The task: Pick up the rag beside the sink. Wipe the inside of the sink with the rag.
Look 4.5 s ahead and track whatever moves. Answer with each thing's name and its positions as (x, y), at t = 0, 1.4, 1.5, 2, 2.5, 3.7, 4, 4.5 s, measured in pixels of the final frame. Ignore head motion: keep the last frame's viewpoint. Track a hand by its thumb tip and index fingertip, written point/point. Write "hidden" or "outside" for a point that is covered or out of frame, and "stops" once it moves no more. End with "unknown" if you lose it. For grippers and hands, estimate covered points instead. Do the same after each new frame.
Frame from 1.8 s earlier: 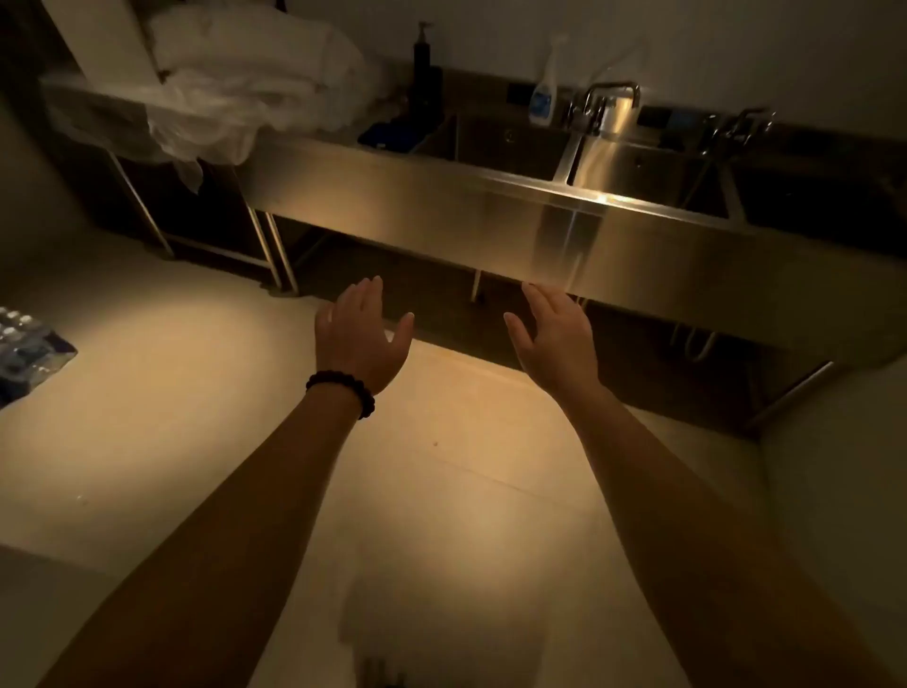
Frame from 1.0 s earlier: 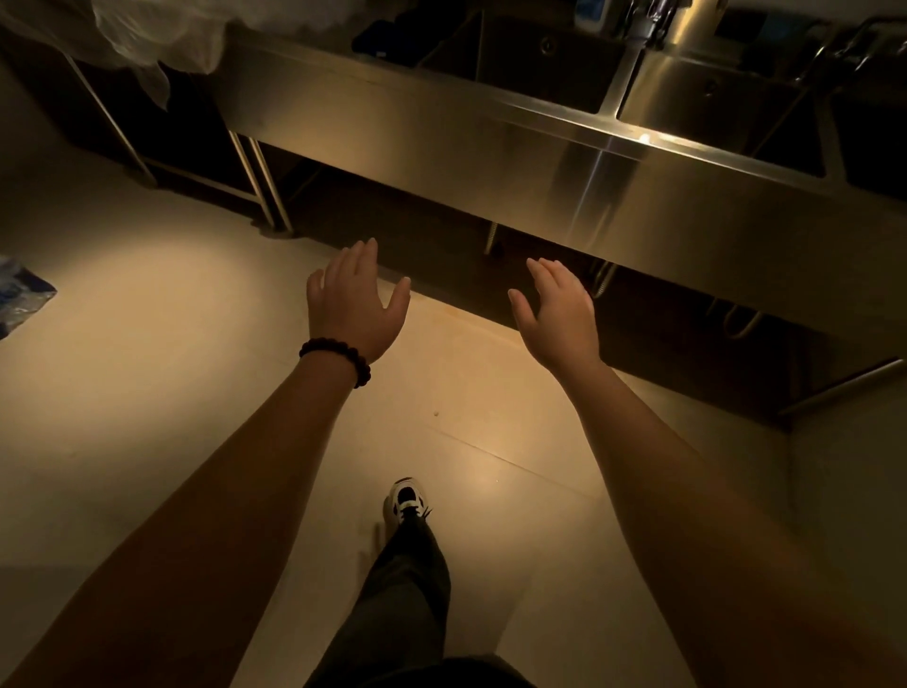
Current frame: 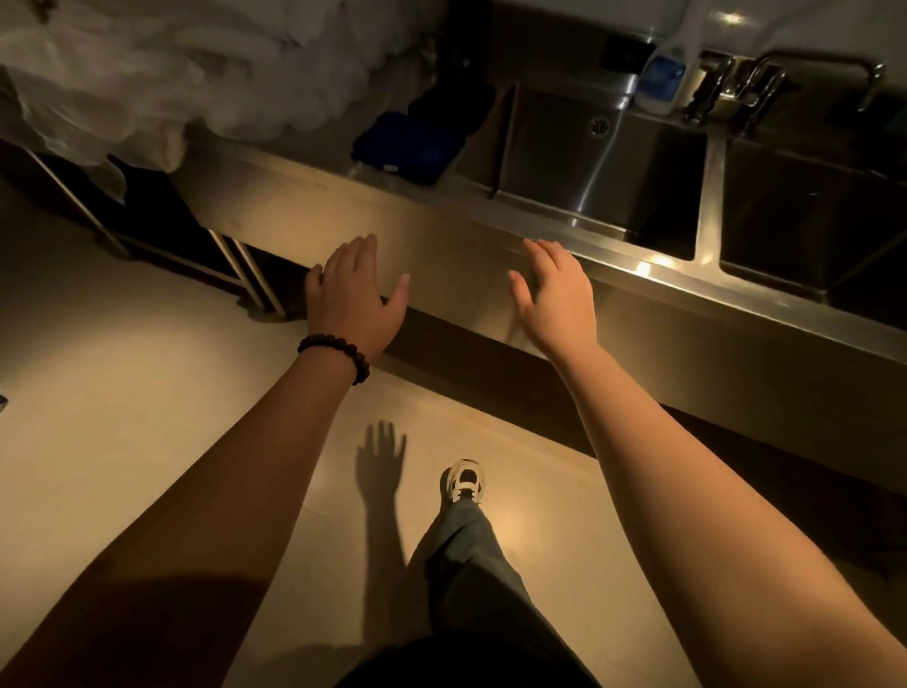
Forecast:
dark red rag: (452, 108) (452, 108) (452, 108) (452, 108) (456, 104) (602, 163) (589, 191) (556, 193)
left hand: (403, 275)/(371, 235) (465, 68)/(455, 48) (465, 67)/(455, 46) (443, 114)/(447, 102) (449, 117)/(448, 108) (598, 132)/(591, 138) (579, 161)/(582, 163) (543, 185)/(545, 185)
right hand: (511, 269)/(528, 238) (515, 92)/(532, 76) (513, 91)/(530, 75) (456, 119)/(462, 105) (463, 113)/(463, 108) (629, 147)/(624, 135) (613, 176)/(606, 169) (574, 194)/(569, 183)

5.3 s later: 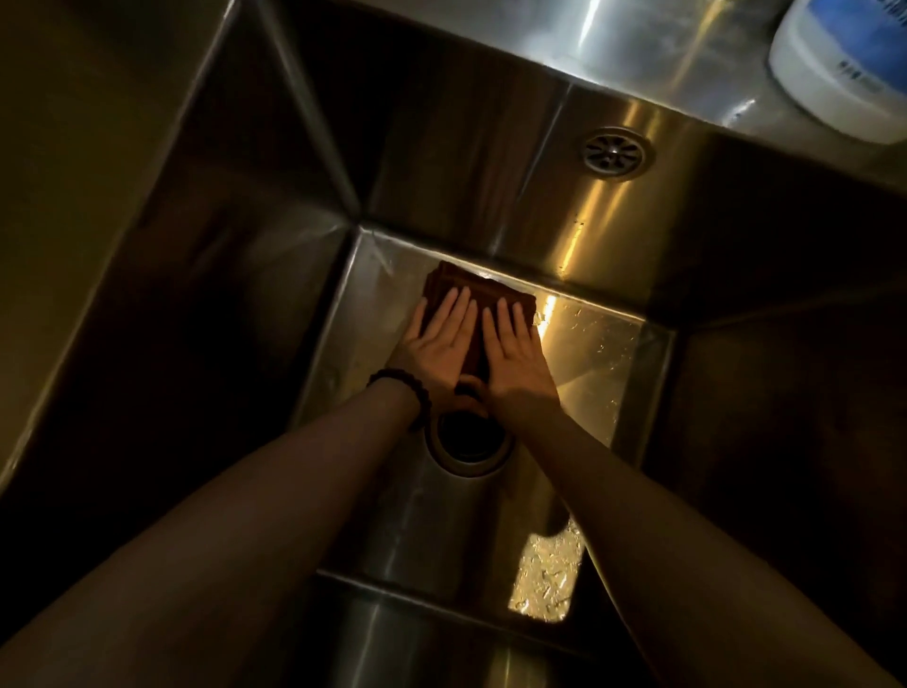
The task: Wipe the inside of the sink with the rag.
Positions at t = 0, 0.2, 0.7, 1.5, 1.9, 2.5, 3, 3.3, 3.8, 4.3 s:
dark red rag: (479, 309) (470, 311) (387, 286) (554, 327) (593, 349) (613, 366) (589, 409) (594, 353) (559, 398) (438, 313)
left hand: (493, 394)/(471, 300) (484, 384)/(455, 303) (428, 373)/(375, 277) (559, 366)/(561, 301) (543, 424)/(580, 326) (582, 437)/(604, 357) (565, 476)/(581, 400) (572, 413)/(588, 336) (539, 462)/(534, 399) (469, 382)/(424, 312)
right hand: (459, 369)/(489, 308) (447, 382)/(480, 309) (389, 334)/(383, 278) (544, 362)/(572, 308) (553, 382)/(602, 337) (568, 416)/(622, 359) (546, 451)/(592, 405) (566, 387)/(603, 342) (527, 447)/(565, 400) (441, 360)/(450, 306)

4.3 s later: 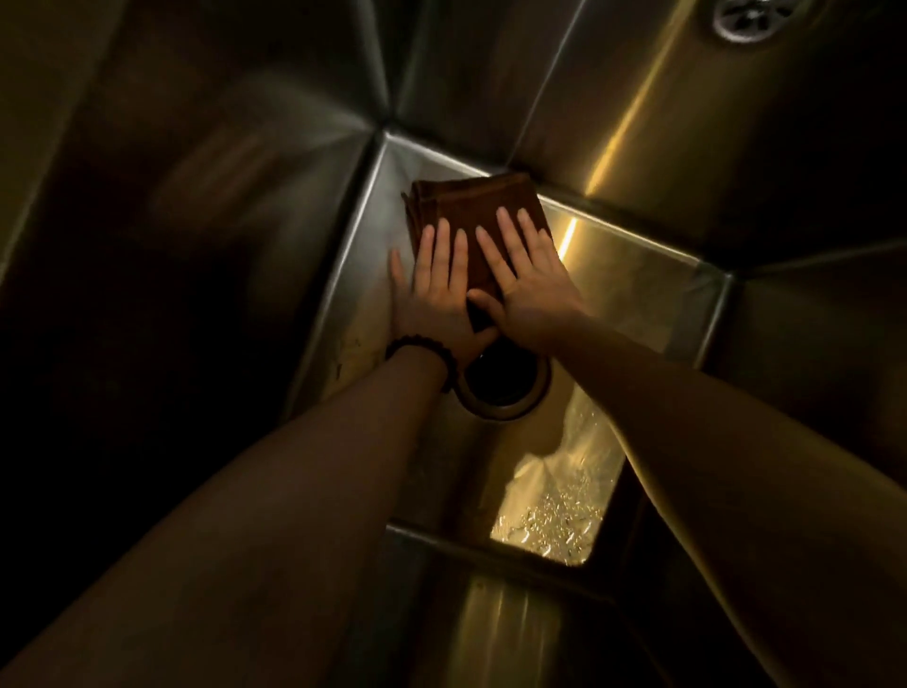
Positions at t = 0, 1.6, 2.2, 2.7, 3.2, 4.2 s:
dark red rag: (475, 236) (381, 311) (599, 341) (635, 357) (594, 387) (566, 455)
left hand: (503, 318)/(457, 235) (416, 361)/(352, 314) (580, 384)/(595, 326) (607, 395)/(632, 339) (578, 445)/(597, 374) (416, 387)/(432, 258)
right hand: (474, 291)/(486, 230) (398, 348)/(373, 304) (583, 376)/(614, 332) unknown

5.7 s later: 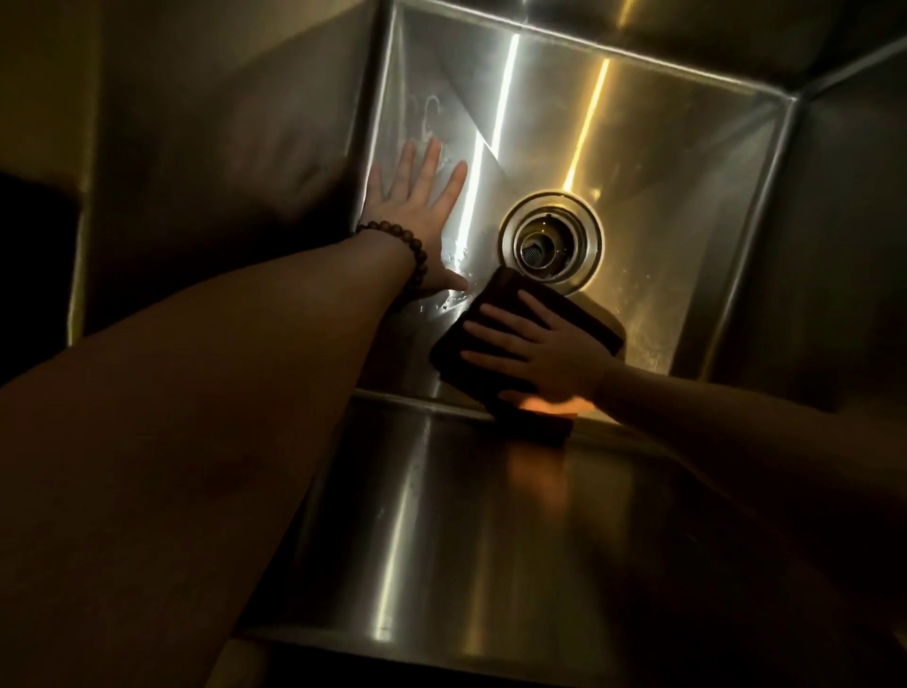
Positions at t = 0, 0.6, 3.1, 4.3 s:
dark red rag: (524, 348) (514, 236) (593, 177) (588, 318)
left hand: (473, 284)/(459, 158) (480, 268)/(441, 142) (580, 233)/(563, 124) (490, 305)/(465, 163)
right hand: (496, 379)/(467, 338) (462, 250)/(461, 191) (598, 202)/(617, 125) (543, 338)/(534, 291)

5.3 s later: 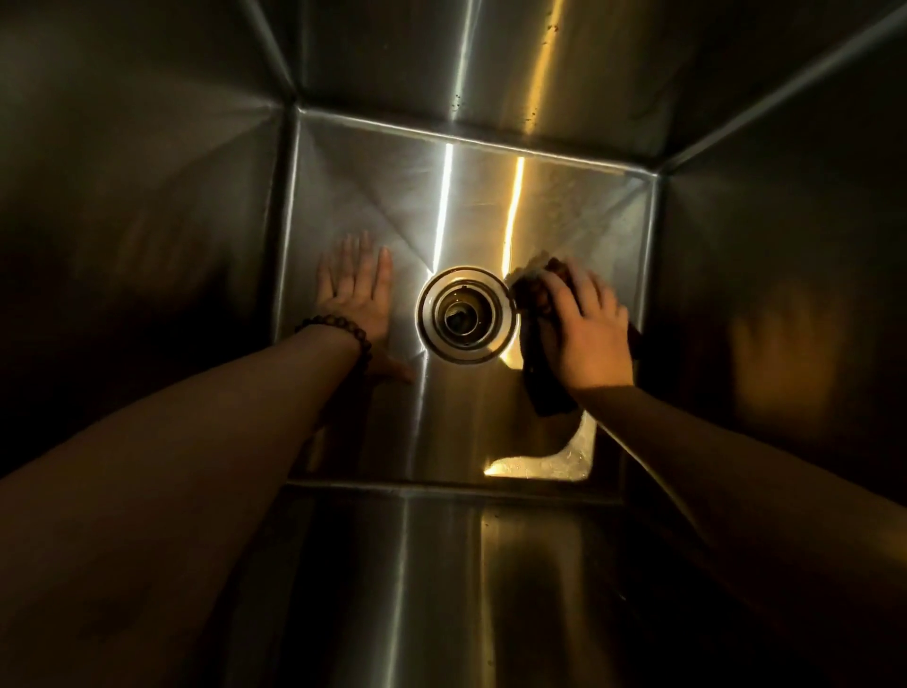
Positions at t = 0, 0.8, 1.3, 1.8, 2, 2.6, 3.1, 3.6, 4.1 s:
dark red rag: (564, 333) (532, 359) (516, 371) (512, 378) (525, 301) (461, 312) (464, 314) (462, 308) (487, 291)
left hand: (419, 380)/(380, 246) (419, 373)/(380, 246) (420, 370)/(382, 247) (420, 367)/(382, 247) (419, 372)/(381, 246) (417, 367)/(382, 247) (419, 362)/(382, 245) stops
right hand: (538, 320)/(546, 267) (497, 372)/(475, 322) (478, 390)/(464, 345) (471, 388)/(459, 357) (498, 294)/(504, 247) (433, 315)/(426, 275) (436, 320)/(427, 279) (433, 315)/(423, 274) (457, 291)/(449, 246)

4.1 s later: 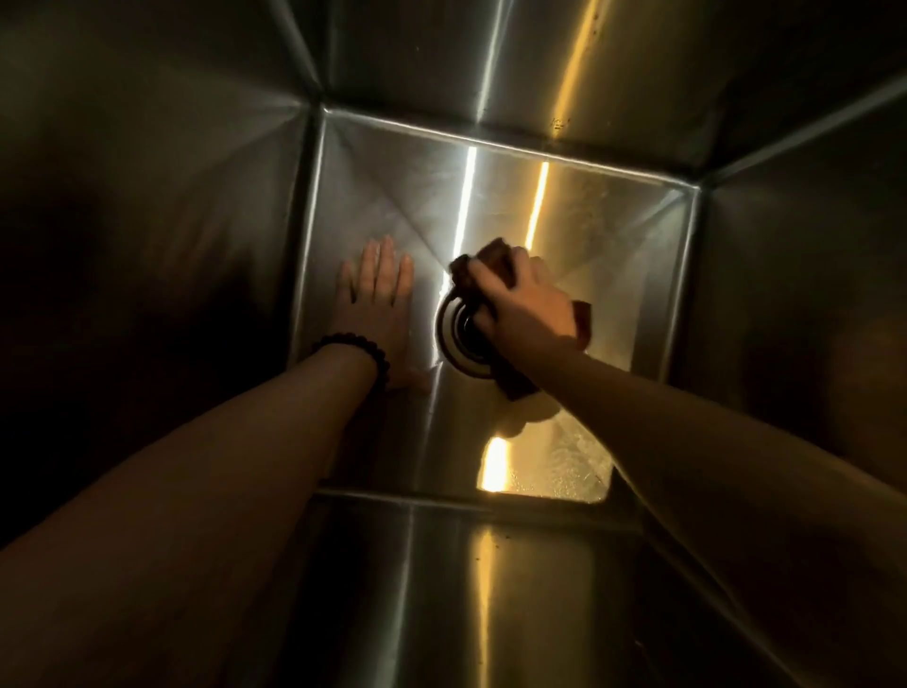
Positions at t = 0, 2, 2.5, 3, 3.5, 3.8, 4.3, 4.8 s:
dark red rag: (510, 305) (581, 328) (604, 295) (540, 172) (558, 15) outside outside outside
left hand: (437, 371)/(402, 252) (434, 380)/(403, 251) (434, 378)/(403, 249) (451, 300)/(412, 195) (462, 100)/outside outside outside outside
right hand: (479, 303)/(473, 256) (559, 318)/(580, 274) (591, 284)/(623, 234) (521, 191)/(522, 96) (469, 88)/(437, 5) outside outside outside

